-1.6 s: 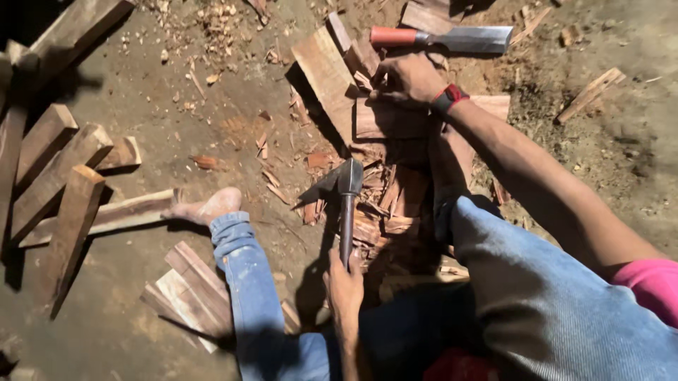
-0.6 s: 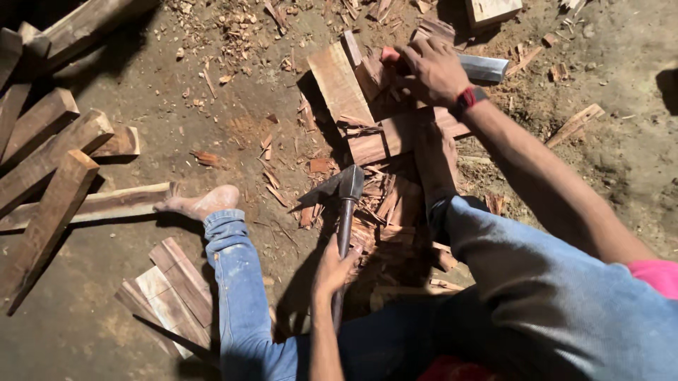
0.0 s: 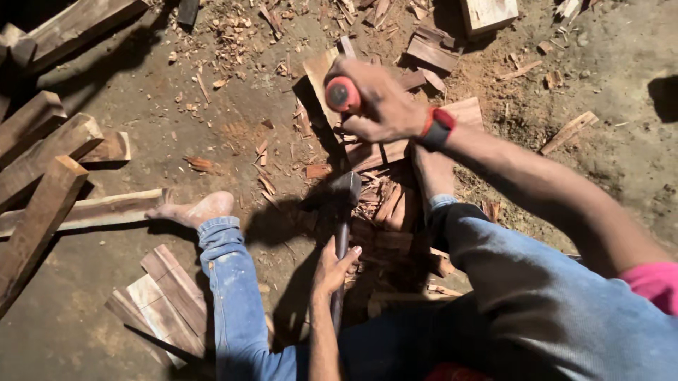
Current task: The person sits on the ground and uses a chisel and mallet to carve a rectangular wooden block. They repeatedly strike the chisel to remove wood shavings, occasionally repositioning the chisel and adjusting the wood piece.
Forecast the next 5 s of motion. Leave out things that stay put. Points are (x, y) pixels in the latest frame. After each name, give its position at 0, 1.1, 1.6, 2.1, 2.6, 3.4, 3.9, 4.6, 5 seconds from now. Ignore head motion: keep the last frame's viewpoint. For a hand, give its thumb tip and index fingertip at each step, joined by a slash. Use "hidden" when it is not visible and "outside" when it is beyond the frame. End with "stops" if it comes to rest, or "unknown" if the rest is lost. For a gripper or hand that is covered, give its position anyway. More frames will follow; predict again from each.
adze with dark handle: (343, 215) (344, 216) (343, 216) (246, 239) (301, 187) (305, 217) (335, 209) (339, 222) (365, 238)
chisel with orange handle: (345, 104) (355, 94) (350, 110) (349, 132) (343, 122) (364, 117) (367, 155) (416, 79) (467, 82)
left hand: (361, 249)/(351, 245) (358, 250)/(350, 237) (354, 246)/(354, 236) (309, 286)/(284, 272) (338, 231)/(307, 220) (337, 268)/(314, 259) (349, 253)/(324, 238) (355, 267)/(341, 261) (370, 276)/(368, 261)
right hand: (347, 120)/(341, 90) (324, 115)/(336, 91) (326, 126)/(342, 113) (349, 143)/(341, 121) (345, 127)/(341, 105) (346, 134)/(354, 125) (362, 156)/(350, 141) (384, 73)/(399, 80) (393, 85)/(368, 62)

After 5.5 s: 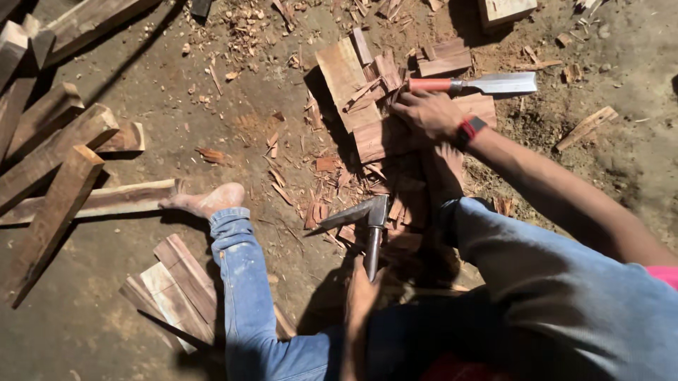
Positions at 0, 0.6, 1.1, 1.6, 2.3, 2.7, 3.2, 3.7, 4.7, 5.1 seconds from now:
adze with dark handle: (375, 231) (348, 192) (343, 152) (339, 151) (323, 126) (341, 124) (335, 134) (351, 137) (370, 166) (330, 130)
notched rectangular wooden block: (424, 127) (437, 127) (435, 129) (439, 131) (438, 132) (439, 133) (441, 132) (441, 131) (446, 121) (441, 131)
left hand: (384, 266)/(365, 255) (360, 247)/(365, 248) (362, 206)/(368, 204) (356, 201)/(362, 198) (352, 209)/(357, 197) (358, 197)/(361, 188) (353, 201)/(359, 205) (362, 193)/(366, 198) (380, 201)/(386, 191) (359, 205)/(364, 200)
right hand: (412, 120)/(389, 99) (414, 130)/(399, 111) (410, 145)/(407, 119) (408, 149)/(401, 119) (412, 146)/(404, 113) (409, 152)/(405, 115) (408, 153)/(404, 113) (410, 145)/(402, 110) (407, 140)/(397, 103) (411, 151)/(408, 113)

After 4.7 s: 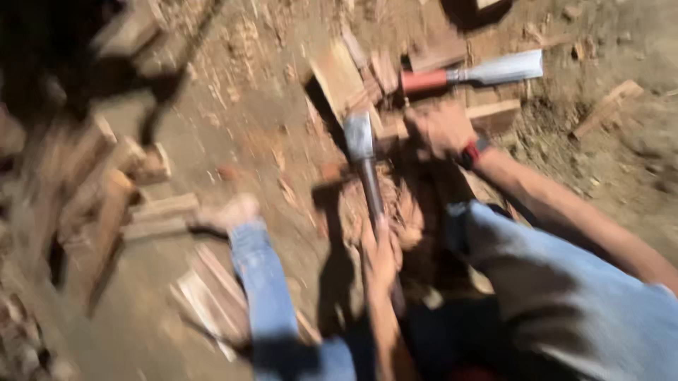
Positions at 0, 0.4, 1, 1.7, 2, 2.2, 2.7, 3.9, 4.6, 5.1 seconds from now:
adze with dark handle: (369, 175) (318, 149) (353, 154) (358, 159) (267, 148) (365, 162) (349, 159) (366, 176) (347, 150) (319, 146)
left hand: (382, 209)/(388, 197) (352, 220)/(360, 214) (375, 209)/(381, 212) (373, 202)/(379, 209) (324, 239)/(332, 220) (376, 203)/(382, 208) (366, 209)/(374, 215) (380, 222)/(386, 226) (373, 210)/(380, 208) (353, 224)/(364, 215)
right hand: (410, 140)/(394, 104) (417, 150)/(410, 111) (418, 154)/(409, 112) (414, 149)/(413, 112) (417, 127)/(402, 110) (414, 141)/(406, 112) (416, 133)/(399, 111) (417, 148)/(426, 117) (419, 156)/(414, 106) (424, 153)/(414, 106)

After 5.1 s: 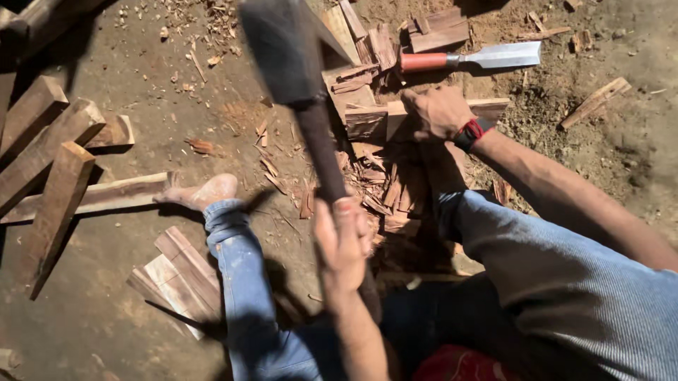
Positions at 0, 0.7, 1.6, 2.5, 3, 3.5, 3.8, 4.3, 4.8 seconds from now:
adze with dark handle: (312, 122) (365, 147) (298, 113) (342, 107) (336, 122) (356, 141) (288, 123) (344, 136) (298, 134)
left hand: (345, 205)/(356, 197) (379, 188)/(383, 194) (348, 203)/(352, 194) (361, 194)/(362, 197) (361, 186)/(366, 193) (374, 184)/(379, 190) (334, 220)/(342, 203) (364, 193)/(367, 193) (334, 199)/(344, 193)
right hand: (411, 138)/(404, 90) (409, 140)/(400, 90) (404, 134)/(399, 89) (407, 128)/(406, 103) (412, 130)/(404, 98) (403, 136)/(404, 102) (403, 132)/(402, 94) (403, 118)/(395, 90) (407, 140)/(405, 95)

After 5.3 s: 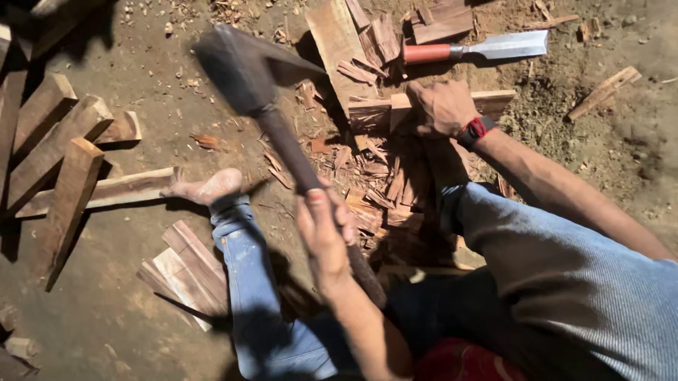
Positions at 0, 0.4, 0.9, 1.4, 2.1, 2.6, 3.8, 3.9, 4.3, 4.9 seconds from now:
adze with dark handle: (278, 132) (300, 133) (278, 127) (295, 126) (332, 124) (342, 180) (359, 183) stops
notched rectangular wooden block: (430, 113) (430, 111) (431, 112) (429, 112) (429, 113) (431, 102) (434, 101) (436, 96) (433, 93) (433, 92)
left hand: (318, 196)/(333, 193) (328, 198)/(341, 196) (312, 195)/(326, 191) (331, 194)/(342, 191) (362, 187)/(369, 185) (358, 226)/(340, 219) (380, 222)/(368, 220) (381, 223)/(369, 219) (381, 221)/(370, 224) (381, 223)/(371, 225)
right hand: (414, 133)/(413, 83) (412, 132)/(410, 81) (413, 125)/(412, 81) (413, 130)/(414, 83) (412, 134)/(415, 88) (398, 115)/(397, 58) (410, 101)/(399, 64) (415, 81)/(393, 57) (412, 110)/(393, 74) (371, 120)/(389, 123)

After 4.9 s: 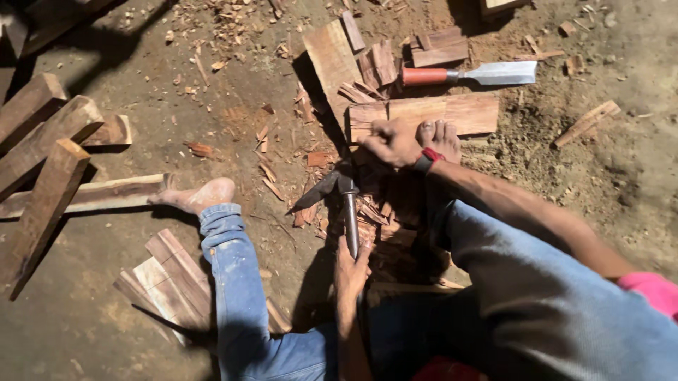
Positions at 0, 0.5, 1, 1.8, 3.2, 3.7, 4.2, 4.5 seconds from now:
adze with dark handle: (349, 201) (350, 204) (350, 204) (352, 201) (344, 140) (333, 133) (193, 120) (330, 143)
notched rectangular wooden block: (423, 117) (423, 117) (423, 117) (431, 130) stops
left hand: (370, 241)/(360, 243) (371, 244)/(361, 243) (369, 245)/(362, 246) (371, 241)/(357, 239) (355, 190)/(361, 195) (346, 191)/(350, 198) (250, 212)/(274, 187) (340, 197)/(347, 203)
right hand: (364, 140)/(381, 144) (371, 105)/(383, 123) (317, 45)/outside (422, 129)/(403, 102) (411, 134)/(406, 104) (409, 146)/(410, 111) (408, 148)/(411, 107) (405, 140)/(407, 109)

